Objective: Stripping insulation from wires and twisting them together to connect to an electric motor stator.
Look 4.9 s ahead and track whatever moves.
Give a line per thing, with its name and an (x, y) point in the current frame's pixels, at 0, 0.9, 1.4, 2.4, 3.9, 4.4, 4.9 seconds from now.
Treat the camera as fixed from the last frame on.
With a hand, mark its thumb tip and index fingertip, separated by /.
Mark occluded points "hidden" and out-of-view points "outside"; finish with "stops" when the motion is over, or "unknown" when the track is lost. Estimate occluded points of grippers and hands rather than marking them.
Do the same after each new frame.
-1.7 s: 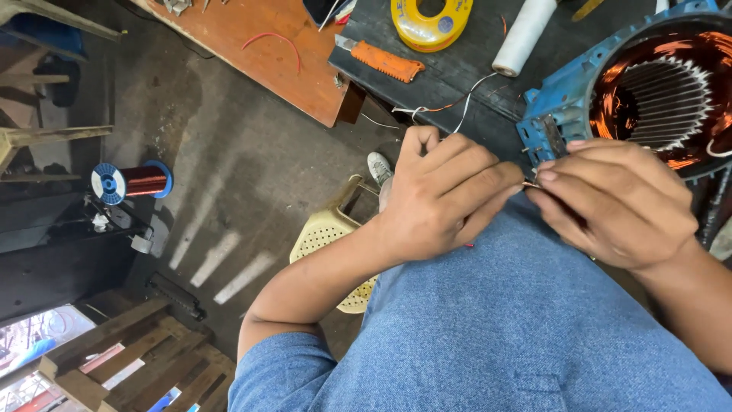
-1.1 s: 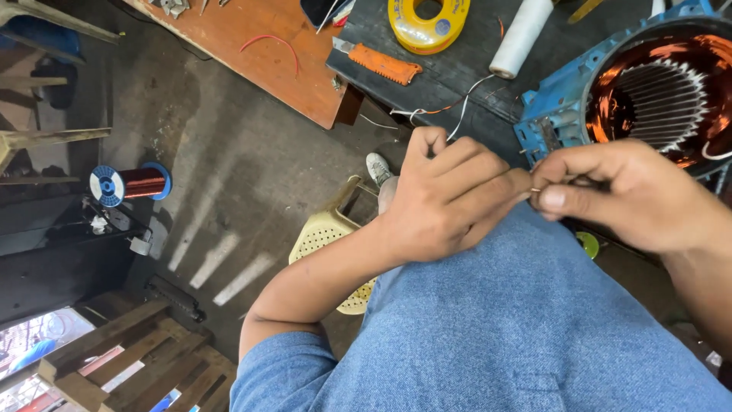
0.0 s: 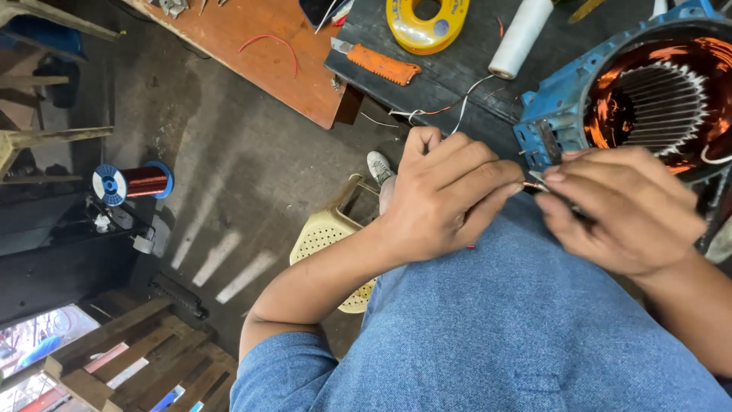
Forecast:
yellow-handled pliers: hidden hidden hidden hidden outside (659, 253) (570, 216)
white-sleeved stator lead wire: (538, 187) (531, 181) (528, 183) (557, 213) (534, 200) (552, 182) (552, 188)
short red wire: (471, 247) (468, 249) (465, 254) hidden (462, 183) (497, 176) (452, 201)
left hand: (518, 182)/(522, 174) (518, 179)/(520, 171) (514, 182)/(514, 180) (509, 187)/(508, 177) (411, 202)/(430, 194) (481, 207)/(498, 200) (464, 210)/(472, 202)
right hand: (538, 195)/(552, 179) (527, 197)/(541, 183) (520, 200)/(537, 186) (562, 182)/(554, 161) (594, 354)/(580, 328) unknown

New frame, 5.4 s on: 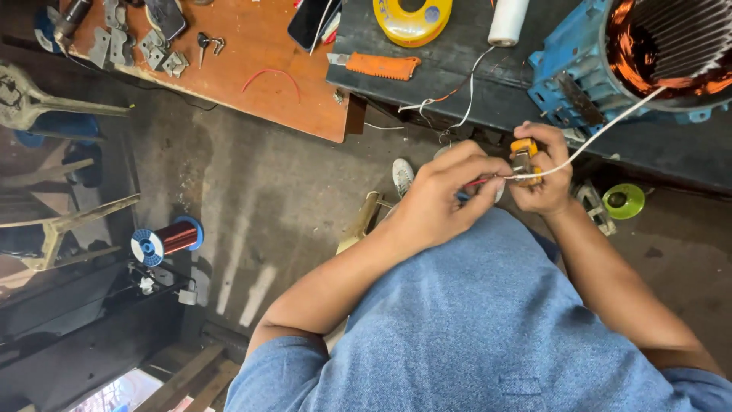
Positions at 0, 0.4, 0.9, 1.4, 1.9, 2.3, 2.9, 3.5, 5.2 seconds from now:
yellow-handled pliers: (524, 156) (534, 142) (527, 147) (533, 183) (541, 193) (563, 206) (694, 195) outside (716, 167)
white-sleeved stator lead wire: (589, 142) (604, 146) (606, 140) (594, 127) (582, 110) (586, 126) (578, 132) (569, 126) (594, 112)
short red wire: (477, 182) (481, 180) (486, 181) (480, 178) (474, 174) (469, 172) (460, 171) (453, 170) (493, 143)
left hand: (502, 178)/(513, 172) (511, 175)/(523, 173) (511, 176)/(520, 177) (503, 158)/(505, 157) (503, 152)/(502, 151) (500, 163)/(510, 165) (489, 173)/(490, 178) (421, 180)/(426, 182) (274, 82)/(276, 76)
right hand: (503, 164)/(516, 162) (506, 149)/(530, 135) (503, 159)/(528, 155) (520, 186)/(533, 189) (525, 210)/(534, 206) (552, 224)/(549, 219) (665, 205)/(676, 200) (701, 163)/(730, 149) outside

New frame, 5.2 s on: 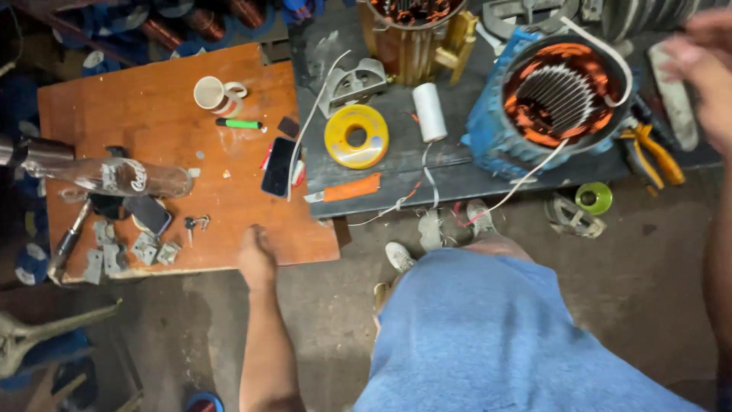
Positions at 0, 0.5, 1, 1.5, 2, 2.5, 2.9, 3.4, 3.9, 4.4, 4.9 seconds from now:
white-sleeved stator lead wire: (619, 63) (599, 122) (580, 112) (576, 103) (575, 101) (576, 101) (578, 100) (579, 100) stops
short red wire: hidden hidden (547, 241) (562, 254) (617, 270) (612, 261) (602, 262) (598, 261) (594, 260) (604, 246) (589, 245)
left hand: (261, 234)/(261, 229) (375, 229)/(366, 221) (520, 238)/(526, 224) (566, 222)/(562, 208) (607, 229)/(591, 205) (600, 224)/(581, 198) (591, 225)/(568, 198) (589, 227)/(561, 196) (580, 228)/(566, 195) (596, 229)/(570, 198) (589, 265)/(552, 259)
right hand: (674, 48)/(690, 25) (635, 59)/(624, 39) (575, 216)/(563, 213) (588, 210)/(569, 198) (612, 210)/(599, 201) (610, 205)/(596, 198) (603, 207)/(592, 200) (607, 212)/(595, 205) (599, 212)/(595, 202) (594, 211)/(594, 209) (576, 196)/(583, 193)

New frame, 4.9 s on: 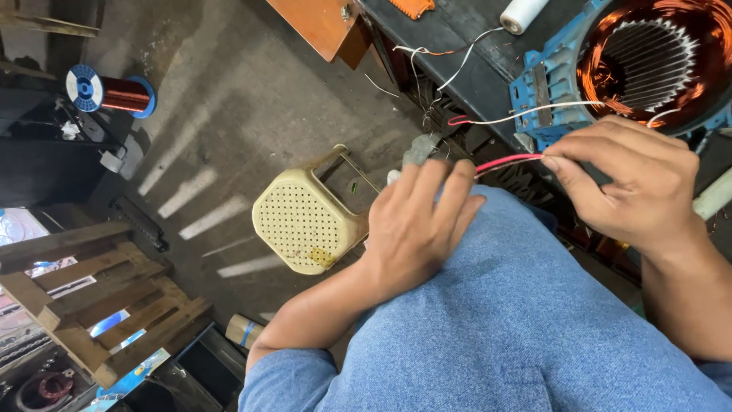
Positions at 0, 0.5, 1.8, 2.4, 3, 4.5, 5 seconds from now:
white-sleeved stator lead wire: (654, 119) (654, 120) hidden (677, 114) hidden (580, 132) (588, 128)
short red wire: (503, 161) (494, 151) (491, 134) (480, 158) (516, 137) hidden (540, 131)
left hand: (484, 193)/(467, 166) (466, 187)/(469, 187) (528, 152)/(529, 110) (562, 93)/(569, 63) (584, 191)/(592, 180) (544, 133)/(538, 118) (542, 134)/(535, 131)
right hand: (543, 149)/(550, 154) (545, 139)/(549, 146) (567, 115)/(572, 123) (547, 136)/(551, 141) (555, 133)/(550, 136) (539, 129)/(548, 128) (545, 126)/(552, 122)

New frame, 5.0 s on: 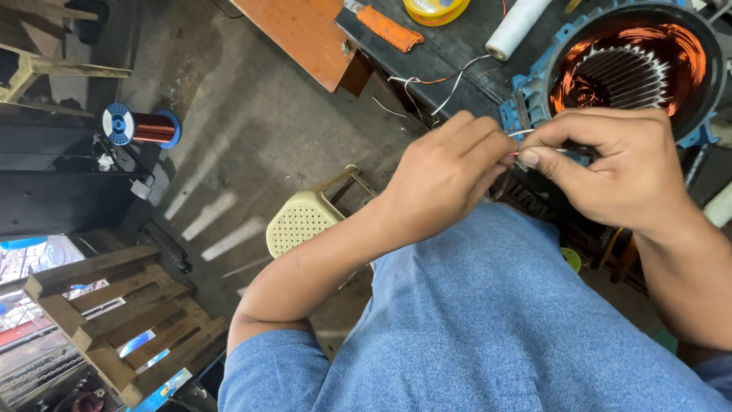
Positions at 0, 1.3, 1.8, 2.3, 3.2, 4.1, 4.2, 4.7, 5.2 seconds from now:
white-sleeved stator lead wire: (558, 150) (559, 162) (555, 160) (580, 155) (514, 148) (564, 143) (569, 145) (507, 162) (503, 148)
short red wire: (515, 154) (508, 168) hidden hidden hidden (459, 161) (456, 167) (440, 196) (425, 224)
left hand: (514, 158)/(508, 155) (512, 179)/(497, 149) (513, 166)/(505, 159) (505, 168)/(506, 157) (494, 160)/(486, 153) (484, 159)/(486, 157) (482, 158)/(486, 158) (489, 166)/(487, 163) (481, 154)/(478, 144)
right hand: (521, 148)/(528, 145) (519, 167)/(523, 162) (515, 168)/(522, 155) (502, 187)/(518, 128) (499, 129)/(509, 116) (487, 190)/(511, 143) (496, 195)/(505, 187) (501, 122)/(512, 129) (494, 135)/(498, 133)

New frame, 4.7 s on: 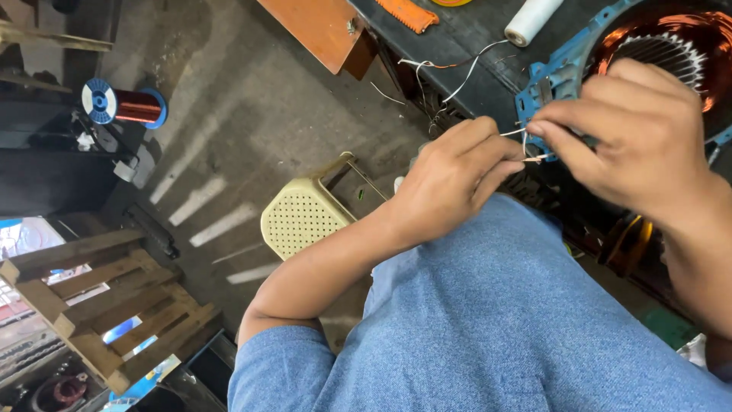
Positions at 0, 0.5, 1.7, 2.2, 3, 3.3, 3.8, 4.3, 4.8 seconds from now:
white-sleeved stator lead wire: (538, 158) (533, 142) (517, 141) (538, 142) (510, 138) (543, 139) (529, 152) (509, 136) (541, 146)
short red wire: (463, 191) (445, 220) hidden (467, 154) (466, 153) (465, 152) (466, 154) stops
left hand: (519, 162)/(515, 158) (509, 148)/(506, 137) (505, 146)/(502, 130) (502, 149)/(502, 152) (500, 146)/(495, 131) (492, 147)/(494, 148) (507, 154)/(508, 157) (496, 146)/(490, 138) (500, 151)/(502, 151)
right hand: (530, 115)/(541, 122) (517, 128)/(520, 125) (505, 128)/(503, 130) (504, 170)/(518, 158) (503, 123)/(505, 122) (522, 165)/(544, 153) (519, 117)/(534, 117) (500, 123)/(504, 119) (521, 162)/(541, 156)

